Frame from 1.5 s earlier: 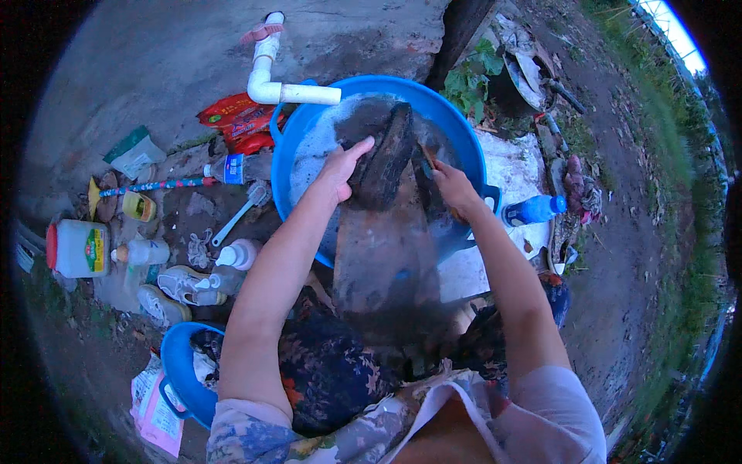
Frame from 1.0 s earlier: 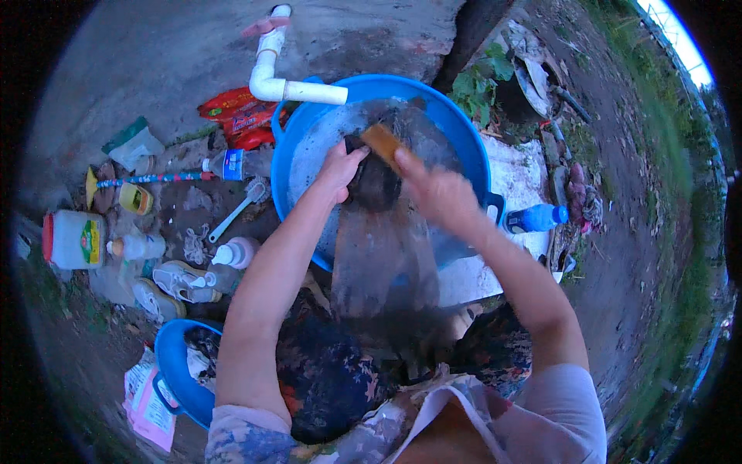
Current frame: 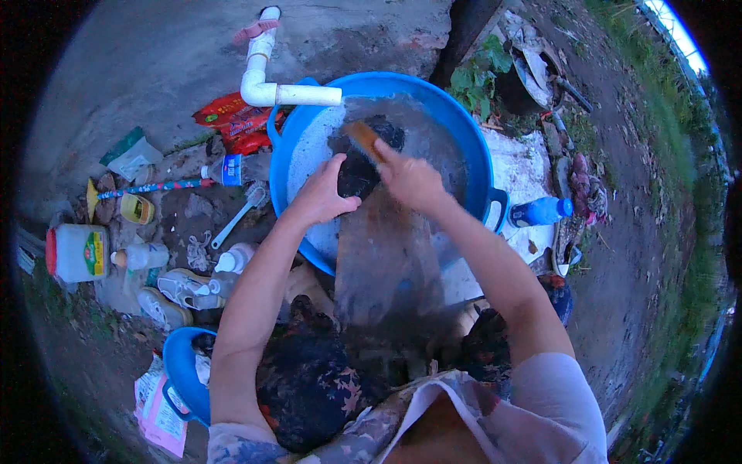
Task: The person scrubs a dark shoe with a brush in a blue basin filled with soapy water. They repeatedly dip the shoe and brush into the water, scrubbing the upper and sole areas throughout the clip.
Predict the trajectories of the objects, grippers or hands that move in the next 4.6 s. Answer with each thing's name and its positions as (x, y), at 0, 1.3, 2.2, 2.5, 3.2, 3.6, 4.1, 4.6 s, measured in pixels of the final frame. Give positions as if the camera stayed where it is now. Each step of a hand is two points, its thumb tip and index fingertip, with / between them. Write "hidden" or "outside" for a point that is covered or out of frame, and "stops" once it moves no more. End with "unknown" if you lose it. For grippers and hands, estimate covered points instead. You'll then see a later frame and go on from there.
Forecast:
dark camouflage shoe: (366, 155) (372, 164) (377, 162) (362, 169) (387, 156) (390, 156) (381, 167) (376, 168)
wooden scrub brush: (371, 147) (394, 134) (405, 131) (425, 171) (453, 151) (444, 146) (421, 151) (380, 173)
left hand: (356, 206)/(340, 159) (358, 206)/(346, 158) (363, 206)/(349, 160) (382, 152)/(357, 134) (377, 169)/(374, 172) (358, 157)/(340, 135) (368, 197)/(333, 157) (369, 207)/(339, 156)
right hand: (387, 167)/(388, 146) (399, 153)/(400, 136) (411, 142)/(412, 124) (435, 181)/(436, 164) (451, 167)/(461, 142) (443, 156)/(445, 138) (421, 182)/(423, 155) (407, 196)/(406, 167)

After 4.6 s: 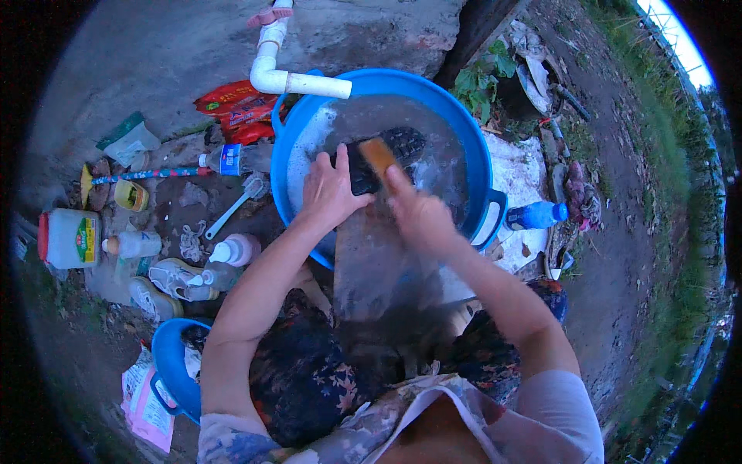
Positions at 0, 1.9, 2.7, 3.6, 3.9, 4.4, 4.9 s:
dark camouflage shoe: (380, 160) (374, 152) (377, 143) (375, 134) (378, 131) (372, 127) (383, 135)
wooden scrub brush: (384, 166) (376, 168) (416, 140) (411, 120) (431, 135) (410, 129) (429, 140)
left hand: (371, 199)/(344, 145) (341, 185)/(333, 141) (370, 155)/(362, 141) (361, 137)/(355, 128) (356, 133)/(352, 127) (353, 138)/(349, 129) (356, 134)/(356, 127)
right hand: (410, 190)/(410, 161) (395, 199)/(395, 163) (415, 173)/(422, 147) (408, 140)/(416, 115) (425, 151)/(433, 135) (407, 155)/(415, 130) (429, 149)/(435, 133)

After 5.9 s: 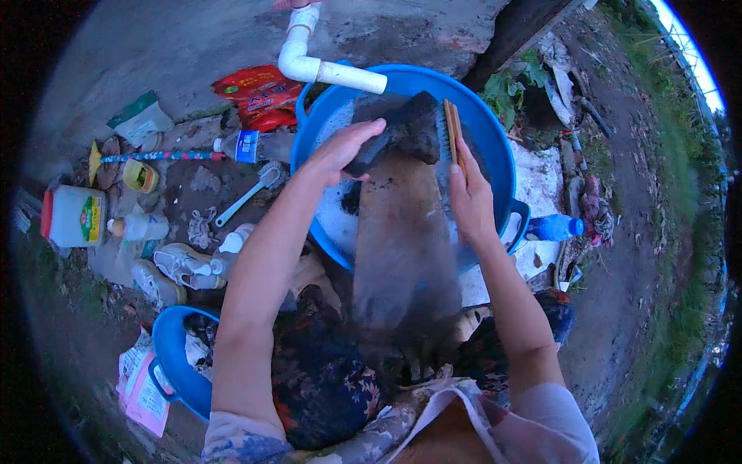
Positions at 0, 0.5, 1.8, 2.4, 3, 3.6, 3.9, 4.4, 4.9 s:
dark camouflage shoe: (399, 132) (385, 144) (419, 145) (390, 141) (384, 142) (411, 147) (411, 155) (404, 156) (385, 155)
wooden scrub brush: (453, 139) (421, 131) (443, 154) (457, 176) (414, 152) (463, 144) (463, 154) (421, 181) (452, 202)
left hand: (384, 121)/(383, 132) (371, 122)/(374, 148) (404, 189)/(427, 176) (372, 180)/(361, 141) (369, 176)/(360, 141) (401, 185)/(395, 149) (369, 180)/(392, 170) (367, 213)/(384, 192) (405, 145)/(394, 133)
right hand: (448, 168)/(459, 139) (424, 164)/(430, 141) (448, 185)/(452, 156) (452, 170)/(455, 159) (421, 191)/(425, 157) (461, 178)/(468, 143) (464, 179)/(470, 148) (434, 211)/(435, 182) (453, 190)/(449, 188)

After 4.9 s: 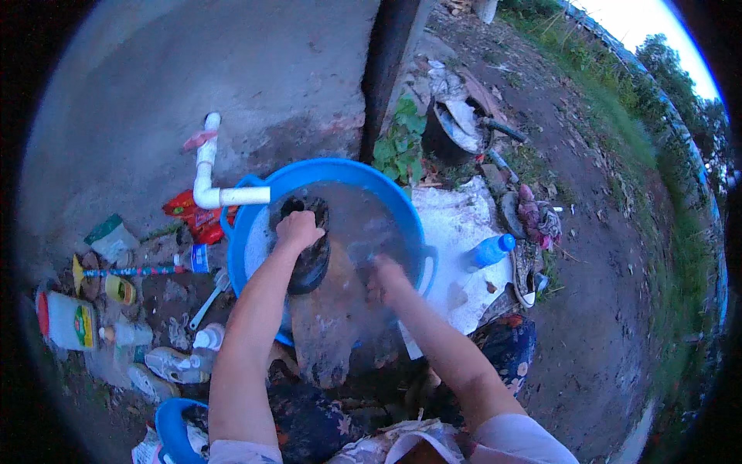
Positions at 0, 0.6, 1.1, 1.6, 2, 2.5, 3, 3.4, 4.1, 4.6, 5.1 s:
dark camouflage shoe: (306, 245) (293, 241) (296, 237) (285, 252) (286, 254) (290, 251) (290, 256) (284, 257) (286, 260) (292, 258) (293, 247)
wooden scrub brush: (377, 267) (360, 253) (359, 241) (337, 234) (328, 244) (377, 228) (335, 209) (322, 218) (325, 215) (320, 240) (368, 236)
left hand: (319, 231)/(309, 223) (317, 242)/(305, 231) (342, 217)/(324, 213) (315, 211)/(324, 216) (317, 205)/(323, 213) (308, 213)/(316, 213) (307, 213)/(322, 216) (298, 213)/(316, 215) (302, 216)/(317, 217) (297, 217)/(315, 218) (321, 220)/(317, 218)
right hand: (373, 257)/(372, 255) (362, 259)/(364, 249) (362, 249)/(370, 235) (338, 254)/(342, 232) (331, 272)/(330, 245) (370, 236)/(377, 224) (330, 224)/(339, 206) (321, 240)/(329, 218) (327, 235)/(332, 214) (327, 267)/(329, 241) (371, 244)/(375, 231)

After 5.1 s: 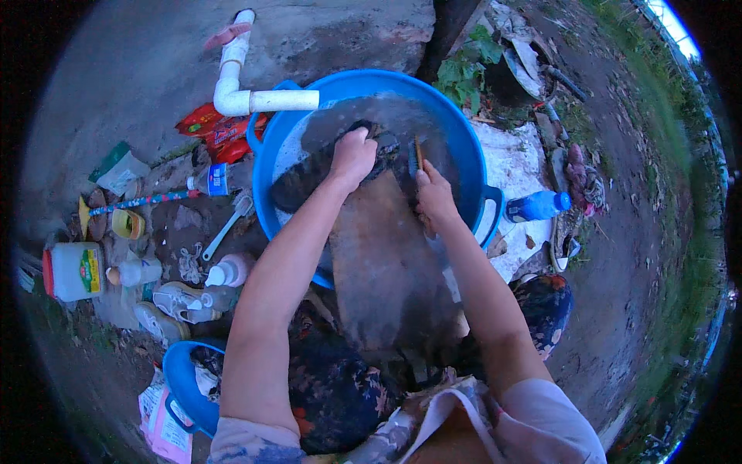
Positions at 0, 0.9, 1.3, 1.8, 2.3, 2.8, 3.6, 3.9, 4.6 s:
dark camouflage shoe: (332, 167) (346, 143) (344, 145) (334, 147) (347, 148) (339, 146) (345, 148) (341, 145) (357, 154)
wooden scrub brush: (417, 164) (414, 132) (422, 156) (391, 144) (426, 155) (396, 129) (417, 165) (410, 129) (416, 161)
left hand: (368, 139)/(363, 136) (382, 160)/(388, 156) (380, 137)/(380, 138) (365, 139)/(370, 147) (369, 136)/(378, 139) (363, 133)/(379, 135) (374, 135)/(379, 141) (382, 146)/(383, 150) (356, 149)/(363, 155)
right hand: (420, 173)/(424, 159) (413, 139)/(426, 123) (427, 183)/(435, 155) (394, 173)/(401, 143) (419, 163)/(429, 148) (391, 164)/(401, 135) (417, 172)/(425, 156) (406, 157)/(419, 130) (423, 187)/(423, 165)

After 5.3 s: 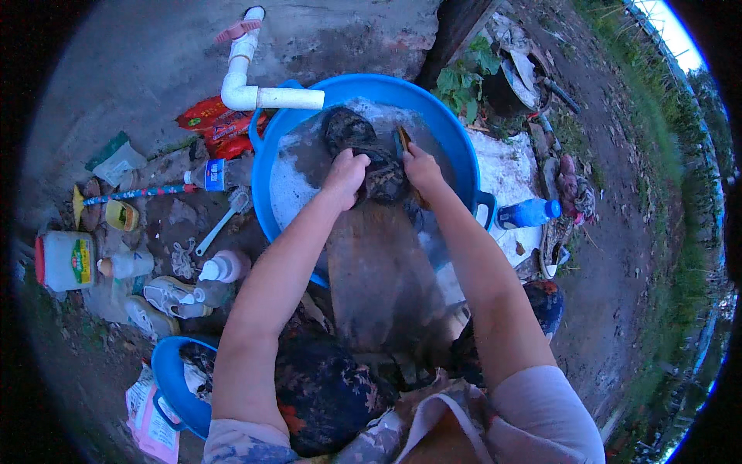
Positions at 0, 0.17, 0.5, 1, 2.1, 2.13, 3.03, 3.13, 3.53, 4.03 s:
dark camouflage shoe: (365, 155) (360, 160) (355, 156) (354, 151) (370, 170) (367, 170) (362, 171) (356, 172) (363, 169) (361, 168)
wooden scrub brush: (405, 146) (406, 160) (379, 149) (385, 169) (405, 134) (408, 137) (394, 146) (379, 152) (404, 145) (363, 144)
left hand: (371, 156)/(371, 157) (360, 147)/(368, 150) (349, 140)/(364, 141) (343, 137)/(359, 143) (367, 163)/(363, 163) (366, 165)/(360, 164) (341, 133)/(364, 144) (338, 133)/(363, 144) (349, 147)/(357, 150) (334, 128)/(364, 141)
right hand: (401, 156)/(406, 147) (411, 173)/(411, 159) (391, 172)/(387, 147) (408, 185)/(402, 159) (404, 154)/(412, 135) (407, 158)/(415, 141) (390, 176)/(393, 149) (383, 183)/(385, 153) (407, 166)/(417, 145) (377, 172)/(381, 145)

